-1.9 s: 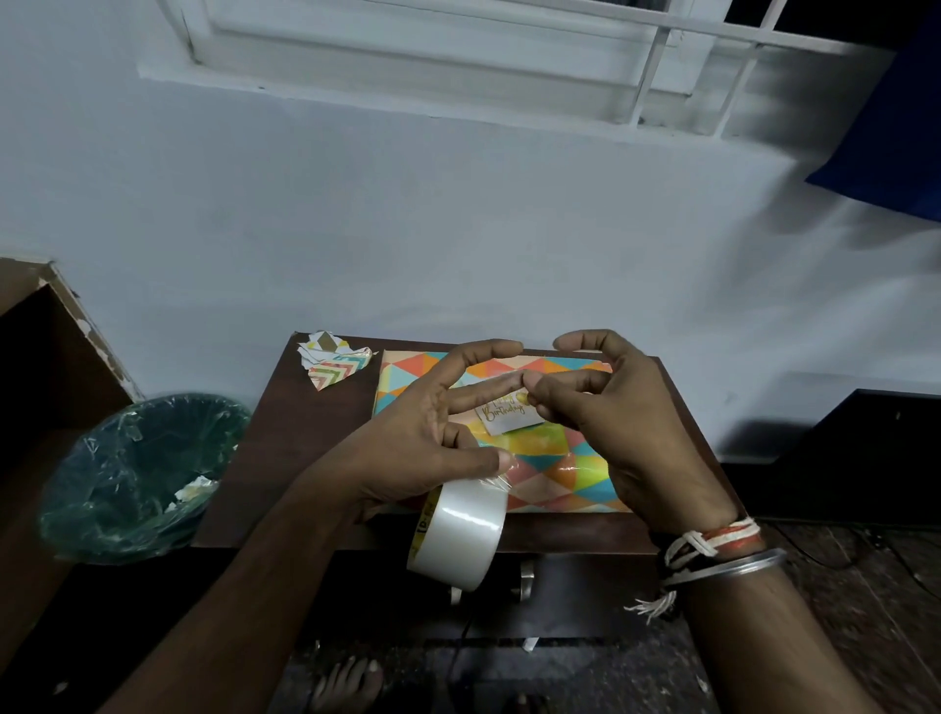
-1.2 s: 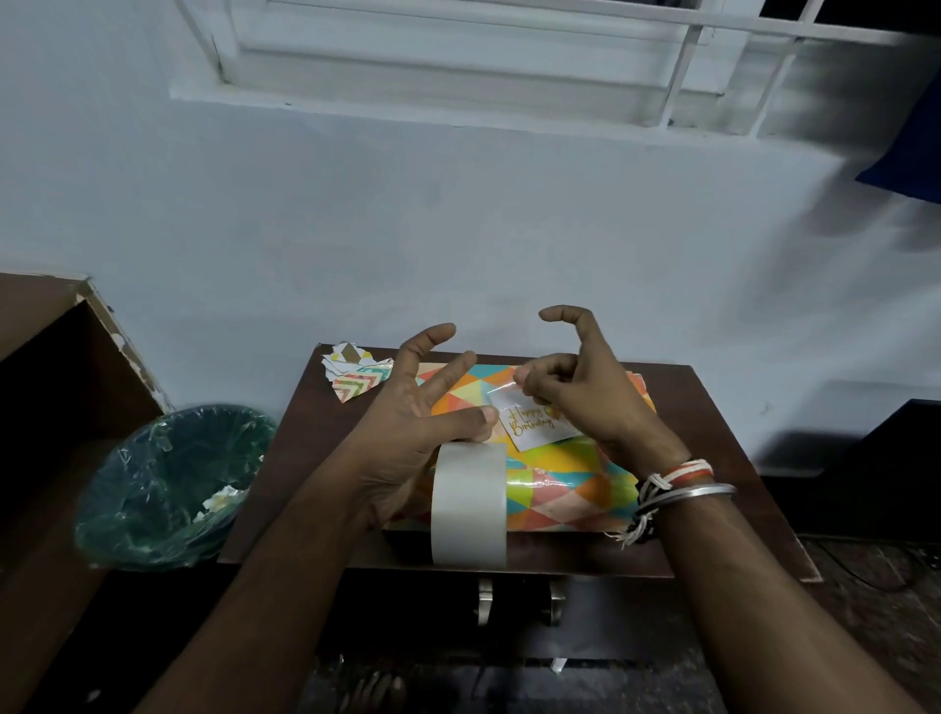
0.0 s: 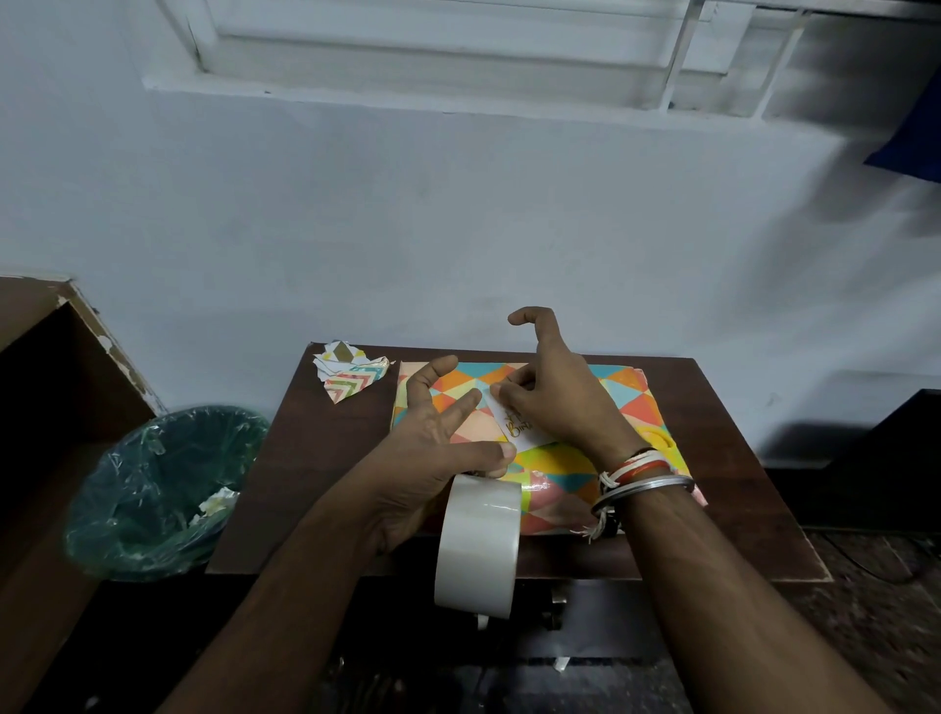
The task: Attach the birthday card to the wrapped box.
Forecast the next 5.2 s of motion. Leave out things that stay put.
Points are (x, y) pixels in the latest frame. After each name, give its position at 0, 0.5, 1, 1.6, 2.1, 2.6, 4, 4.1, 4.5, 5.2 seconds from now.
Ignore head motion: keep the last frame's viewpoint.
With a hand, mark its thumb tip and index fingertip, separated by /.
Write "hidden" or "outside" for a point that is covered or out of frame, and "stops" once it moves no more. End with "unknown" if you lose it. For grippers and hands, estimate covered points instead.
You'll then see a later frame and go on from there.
roll of clear tape: (478, 545) (478, 540) (480, 537) (485, 542) (477, 553) (486, 560) (490, 576) (490, 577) (490, 564) (489, 555)
left hand: (517, 457)/(472, 357) (519, 460)/(472, 358) (514, 452)/(469, 354) (515, 454)/(470, 358) (511, 467)/(468, 375) (521, 471)/(481, 384) (531, 478)/(486, 401) (534, 481)/(485, 402) (524, 477)/(480, 395) (519, 465)/(473, 394)
right hand: (501, 387)/(512, 322) (499, 392)/(519, 322) (495, 390)/(505, 317) (490, 387)/(499, 317) (485, 387)/(503, 321) (508, 383)/(502, 308) (531, 398)/(534, 357) (518, 388)/(525, 357) (489, 388)/(498, 365) (516, 399)/(487, 380)

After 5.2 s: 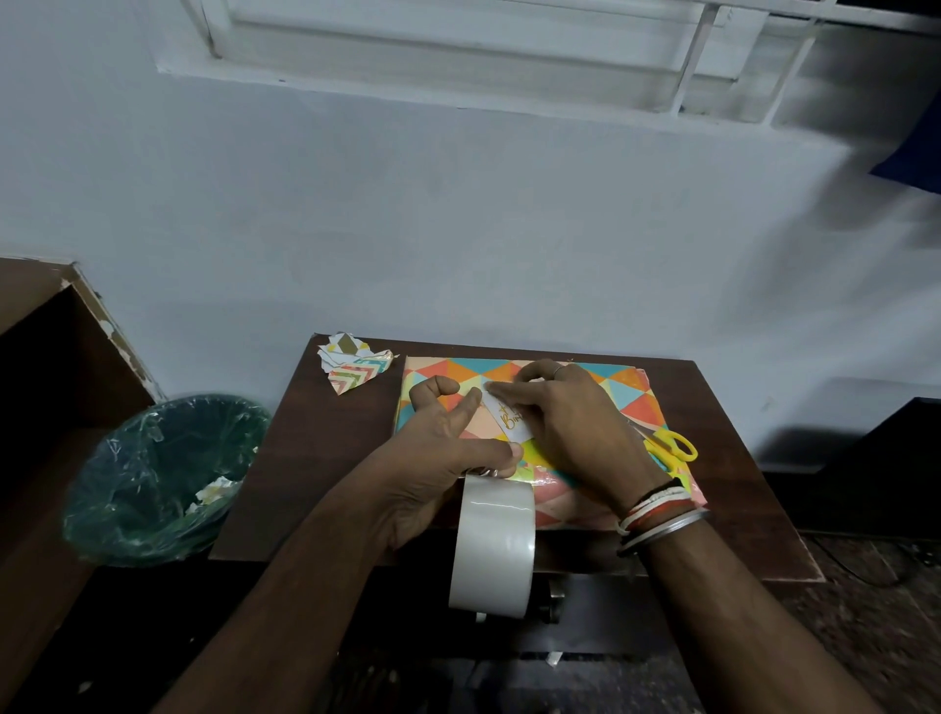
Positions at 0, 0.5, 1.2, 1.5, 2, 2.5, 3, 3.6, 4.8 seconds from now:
roll of clear tape: (494, 546) (490, 534) (480, 514) (498, 508) (513, 543) (518, 565) (517, 560) (524, 569) (486, 550)
yellow-handled scissors: (663, 445) (663, 445) (663, 445) (663, 445) hidden hidden hidden hidden (631, 454)
left hand: (528, 459)/(481, 389) (522, 449)/(463, 380) (506, 426)/(447, 360) (523, 423)/(462, 350) (561, 460)/(538, 348) (572, 494)/(546, 416) (568, 484)/(530, 412) (569, 489)/(541, 378) (551, 471)/(564, 409)
right hand: (521, 395)/(492, 375) (526, 397)/(490, 363) (540, 382)/(512, 341) (526, 364)/(493, 400) (531, 418)/(524, 424) (559, 427)/(549, 425) (571, 412)/(563, 407) (564, 415)/(566, 402) (614, 475)/(608, 455)

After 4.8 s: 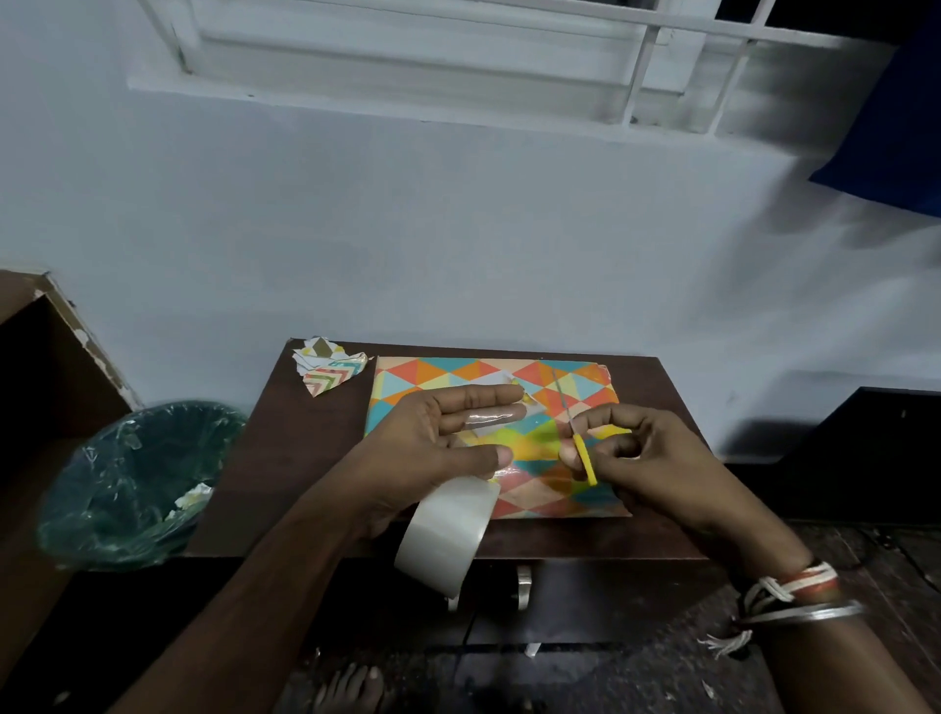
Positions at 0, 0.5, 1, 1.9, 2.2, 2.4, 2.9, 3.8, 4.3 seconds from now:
roll of clear tape: (445, 534) (443, 546) (451, 548) (448, 562) (451, 565) (451, 567) (454, 575) (447, 539) (434, 543)
yellow-handled scissors: (578, 440) (579, 517) (578, 516) (577, 510) (575, 510) (572, 505) (560, 504) hidden hidden
piece of clear tape: hidden hidden hidden hidden hidden hidden (514, 443) (494, 388) (496, 394)
left hand: (506, 459)/(519, 402) (501, 477)/(523, 408) (508, 473)/(531, 409) (510, 494)/(537, 426) (514, 495)/(541, 428) (514, 497)/(542, 428) (519, 506)/(547, 429) (499, 465)/(500, 350) (493, 473)/(498, 353)
right hand: (564, 461)/(561, 444) (572, 530)/(556, 536) (569, 522)/(546, 535) (560, 519)/(552, 528) (566, 526)/(554, 531) (562, 521)/(552, 529) (551, 522)/(535, 521) (536, 385)/(541, 372) (513, 407)/(536, 372)

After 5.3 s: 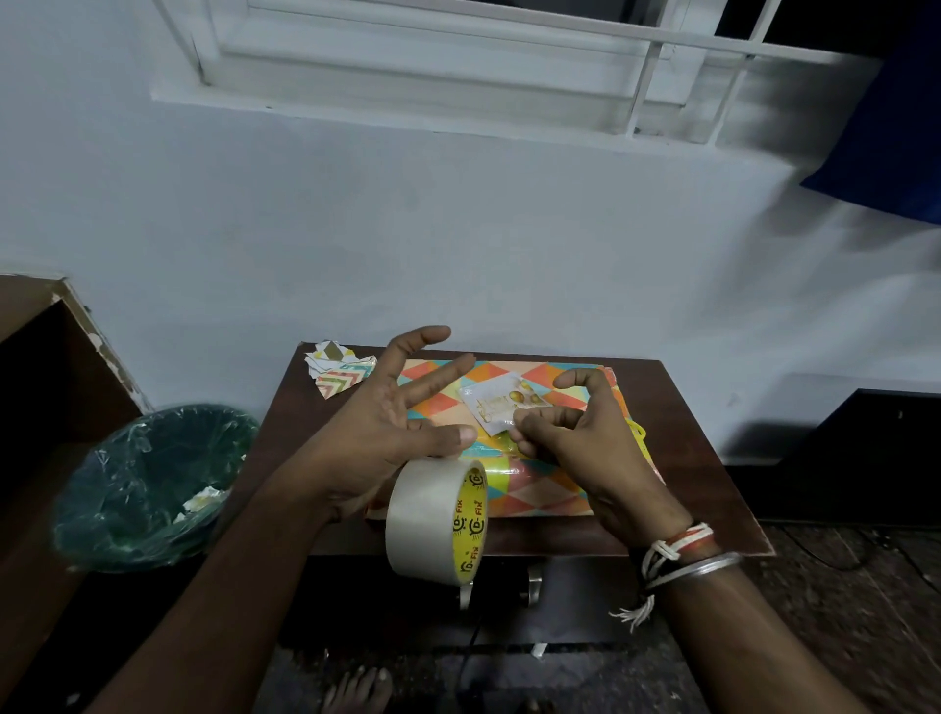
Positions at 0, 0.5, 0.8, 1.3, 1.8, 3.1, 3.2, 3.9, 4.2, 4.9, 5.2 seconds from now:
roll of clear tape: (437, 521) (441, 556) (441, 573) (437, 580) (471, 538) (493, 536) (497, 538) (485, 515) (487, 517) (462, 528) (465, 537)
yellow-handled scissors: (637, 433) (637, 433) (637, 433) (637, 433) (637, 433) hidden hidden (608, 431) (611, 434) (603, 481) (597, 501)
left hand: (473, 444)/(455, 339) (490, 481)/(481, 376) (487, 495)/(476, 391) (488, 499)/(469, 397) (504, 468)/(475, 353) (526, 473)/(502, 367) (526, 473)/(503, 365) (511, 441)/(498, 370) (521, 441)/(504, 372) (512, 451)/(511, 381) (512, 453)/(517, 381)
right hand: (523, 418)/(552, 387) (510, 427)/(542, 393) (510, 431)/(541, 395) (499, 425)/(544, 399) (514, 395)/(503, 413) (534, 401)/(535, 403) (528, 406)/(535, 404) (611, 425)/(599, 409) (611, 431)/(620, 425) (587, 494)/(583, 498) (586, 512)/(575, 521)

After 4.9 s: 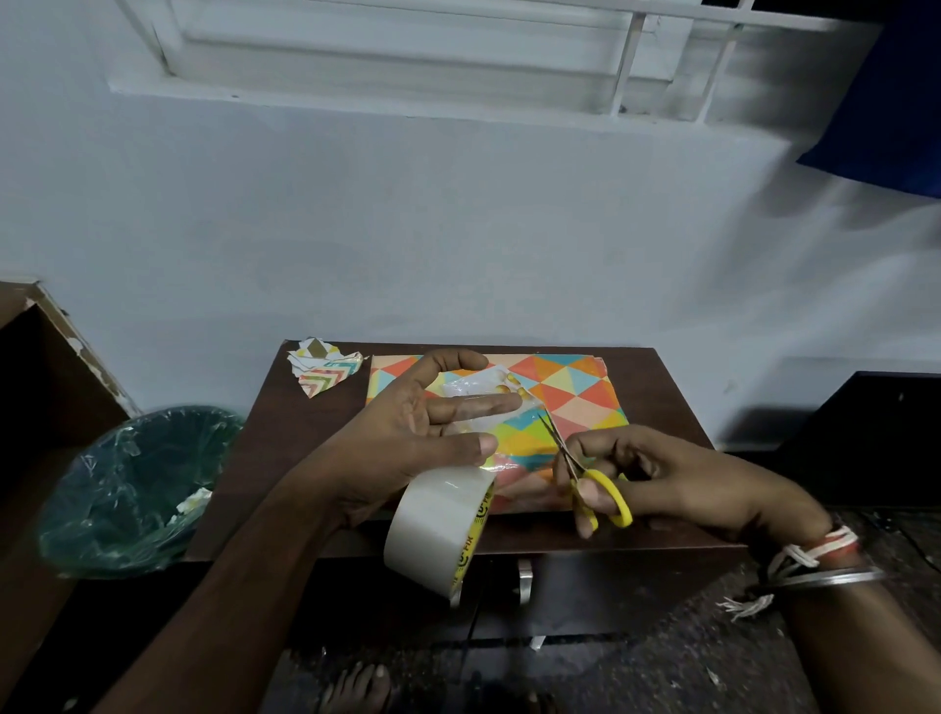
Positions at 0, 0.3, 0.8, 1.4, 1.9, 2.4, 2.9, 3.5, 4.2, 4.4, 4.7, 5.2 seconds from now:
roll of clear tape: (440, 531) (443, 540) (445, 557) (447, 564) (449, 576) (431, 539) (418, 519) (422, 526) (446, 508) (474, 484) (502, 487) (498, 499)
yellow-handled scissors: (585, 478) (578, 500) (576, 504) (574, 499) (567, 496) (602, 409) (470, 410) (478, 408) stops
piece of clear tape: hidden hidden hidden hidden (519, 442) (484, 400) (455, 371) (473, 367) (536, 355) (548, 378) (545, 385) (539, 387)
left hand: (490, 450)/(490, 376) (490, 451)/(497, 376) (499, 472)/(510, 392) (502, 478)/(517, 396) (507, 495)/(525, 404) (482, 463)/(479, 372) (465, 440)/(450, 344) (473, 444)/(460, 346) (485, 430)/(456, 334) (495, 411)/(461, 321) (524, 419)/(489, 329) (528, 422)/(498, 333)
right hand: (568, 493)/(567, 495) (566, 512)/(558, 520) (557, 521)/(562, 524) (560, 517)/(557, 519) (551, 514)/(553, 519) (597, 430)/(619, 426) (477, 418)/(480, 420) (489, 366)/(524, 333) (559, 365)/(591, 320) (561, 381)/(582, 330) (562, 380)/(579, 324) (545, 384)/(539, 302)

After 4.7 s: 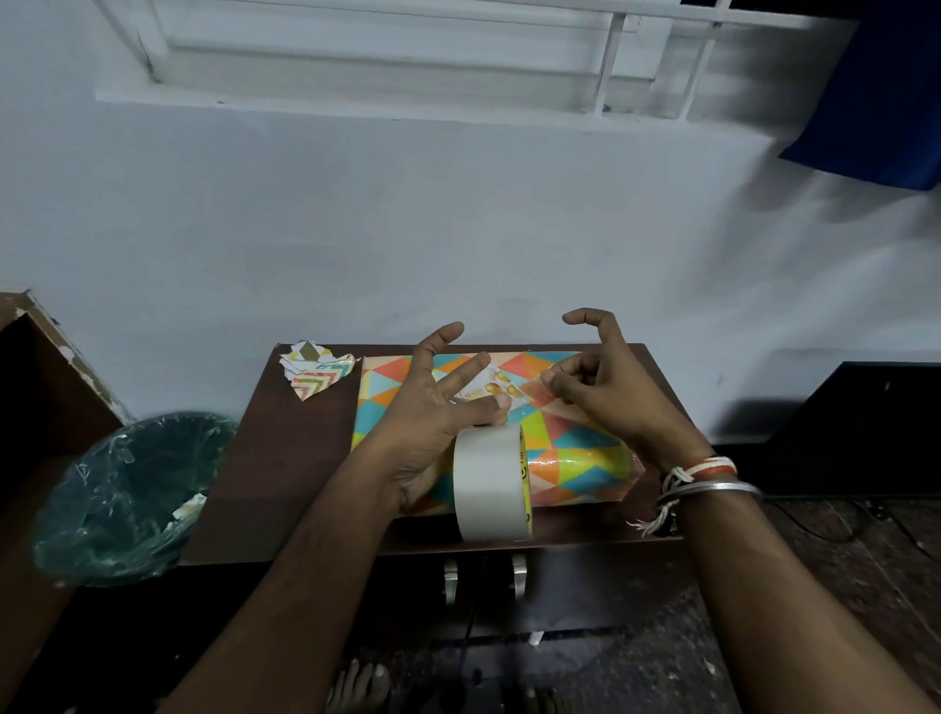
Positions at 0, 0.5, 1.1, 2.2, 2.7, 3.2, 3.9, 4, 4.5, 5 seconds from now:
roll of clear tape: (491, 483) (488, 495) (501, 532) (472, 517) (458, 513) (459, 516) (477, 518) (469, 521) (416, 486) (410, 487)
left hand: (511, 415)/(476, 327) (515, 418)/(485, 331) (540, 457)/(520, 365) (512, 439)/(471, 354) (494, 440)/(454, 343) (503, 447)/(476, 362) (508, 454)/(474, 352) (502, 455)/(469, 347) (434, 406)/(417, 328) (430, 386)/(440, 359)
right hand: (550, 376)/(565, 320) (533, 381)/(526, 300) (526, 383)/(508, 306) (544, 374)/(543, 354) (476, 405)/(467, 425) (492, 394)/(487, 406) (508, 379)/(511, 380) (494, 383)/(501, 383) (459, 408)/(467, 398) (465, 409)/(468, 387)

